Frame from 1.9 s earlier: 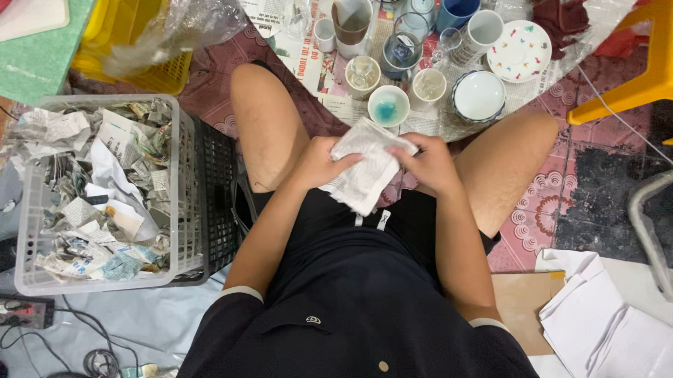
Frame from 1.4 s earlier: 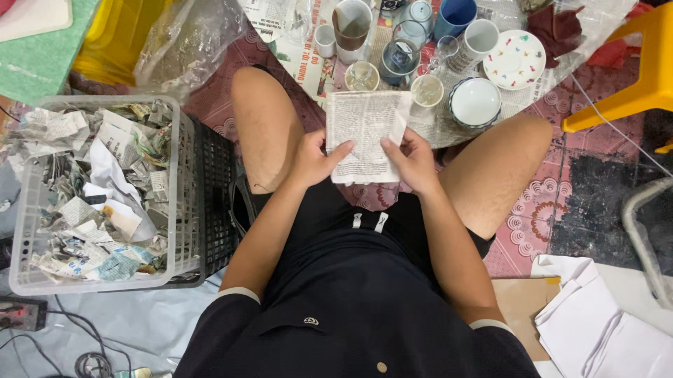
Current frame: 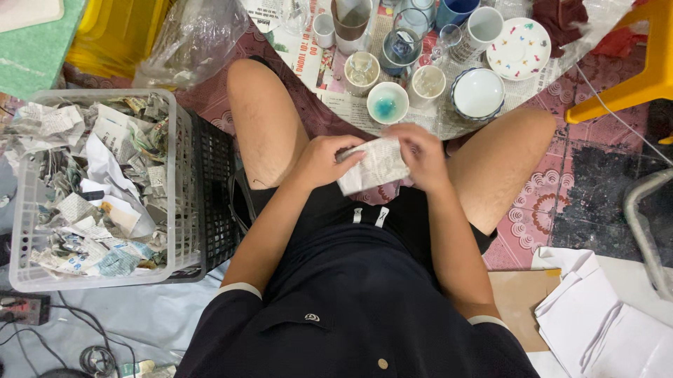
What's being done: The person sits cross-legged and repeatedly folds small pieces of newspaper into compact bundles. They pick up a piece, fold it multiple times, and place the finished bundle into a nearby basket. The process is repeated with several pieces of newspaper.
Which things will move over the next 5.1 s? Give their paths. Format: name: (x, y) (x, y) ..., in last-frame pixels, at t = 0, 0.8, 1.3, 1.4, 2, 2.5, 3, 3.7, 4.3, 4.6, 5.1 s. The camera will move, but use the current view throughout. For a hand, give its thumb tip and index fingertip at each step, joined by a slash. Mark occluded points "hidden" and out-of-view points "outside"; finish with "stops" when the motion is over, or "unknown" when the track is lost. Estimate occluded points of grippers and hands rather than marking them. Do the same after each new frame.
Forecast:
small folded newspaper piece: (374, 165) (374, 166) (365, 141) (364, 140) (371, 155) (367, 152) (362, 158) (368, 137) (366, 150) (361, 150) (368, 146)
left hand: (362, 155)/(363, 144) (363, 162)/(361, 150) (357, 143)/(359, 129) (355, 143)/(358, 129) (343, 149)/(358, 142) (356, 140)/(359, 124) (360, 145)/(357, 123) (365, 151)/(363, 126) (354, 147)/(362, 133) (338, 145)/(347, 149) (361, 147)/(363, 133)
right hand: (401, 140)/(394, 132) (391, 141)/(391, 135) (370, 150)/(371, 131) (374, 149)/(373, 133) (383, 149)/(383, 139) (386, 154)/(380, 153) (369, 158)/(370, 139) (373, 143)/(379, 137) (381, 145)/(377, 135) (387, 159)/(371, 152) (370, 151)/(386, 133)

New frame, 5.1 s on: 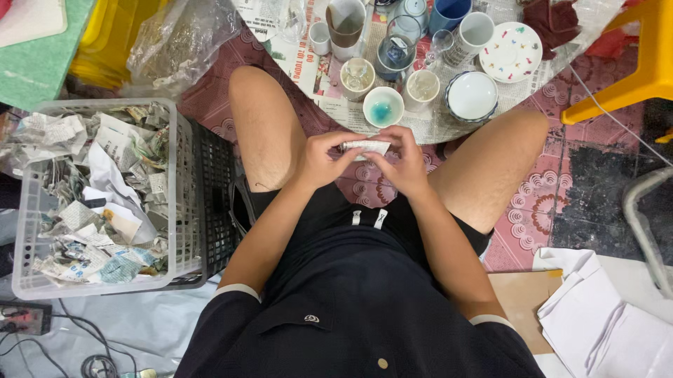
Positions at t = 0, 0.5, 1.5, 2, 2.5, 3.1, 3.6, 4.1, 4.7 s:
small folded newspaper piece: (365, 148) (360, 149) (135, 172) hidden hidden hidden hidden hidden hidden
left hand: (357, 149)/(359, 135) (359, 155)/(359, 143) (145, 179)/(124, 170) (169, 207)/(168, 209) (200, 166)/(200, 162) (377, 44)/(383, 25) (366, 26)/(360, 2) (372, 25)/outside (357, 19)/outside
right hand: (367, 152)/(382, 134) (367, 152)/(373, 144) (283, 240)/(260, 231) (278, 250)/(260, 240) (291, 232)/(279, 226) (399, 85)/(386, 75) outside outside (391, 14)/outside

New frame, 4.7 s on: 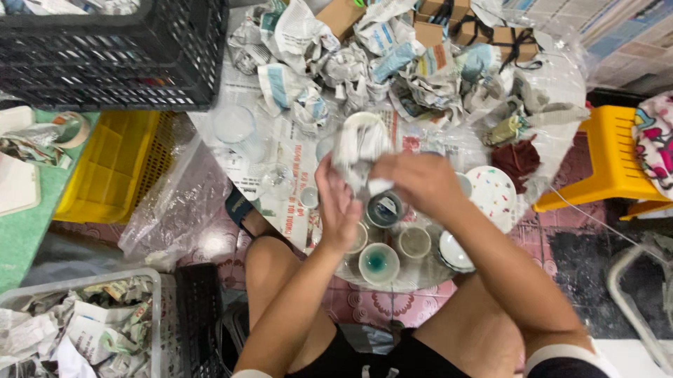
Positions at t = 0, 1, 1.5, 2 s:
crumpled newspaper bundle: (361, 155) (379, 222) (380, 234) (384, 223)
left hand: (358, 201)/(334, 157) (377, 232)/(364, 188) (341, 205)/(370, 198) (347, 202)/(365, 193)
right hand: (386, 182)/(377, 174) (394, 258)/(405, 249) (404, 255)/(394, 230) (398, 242)/(399, 228)

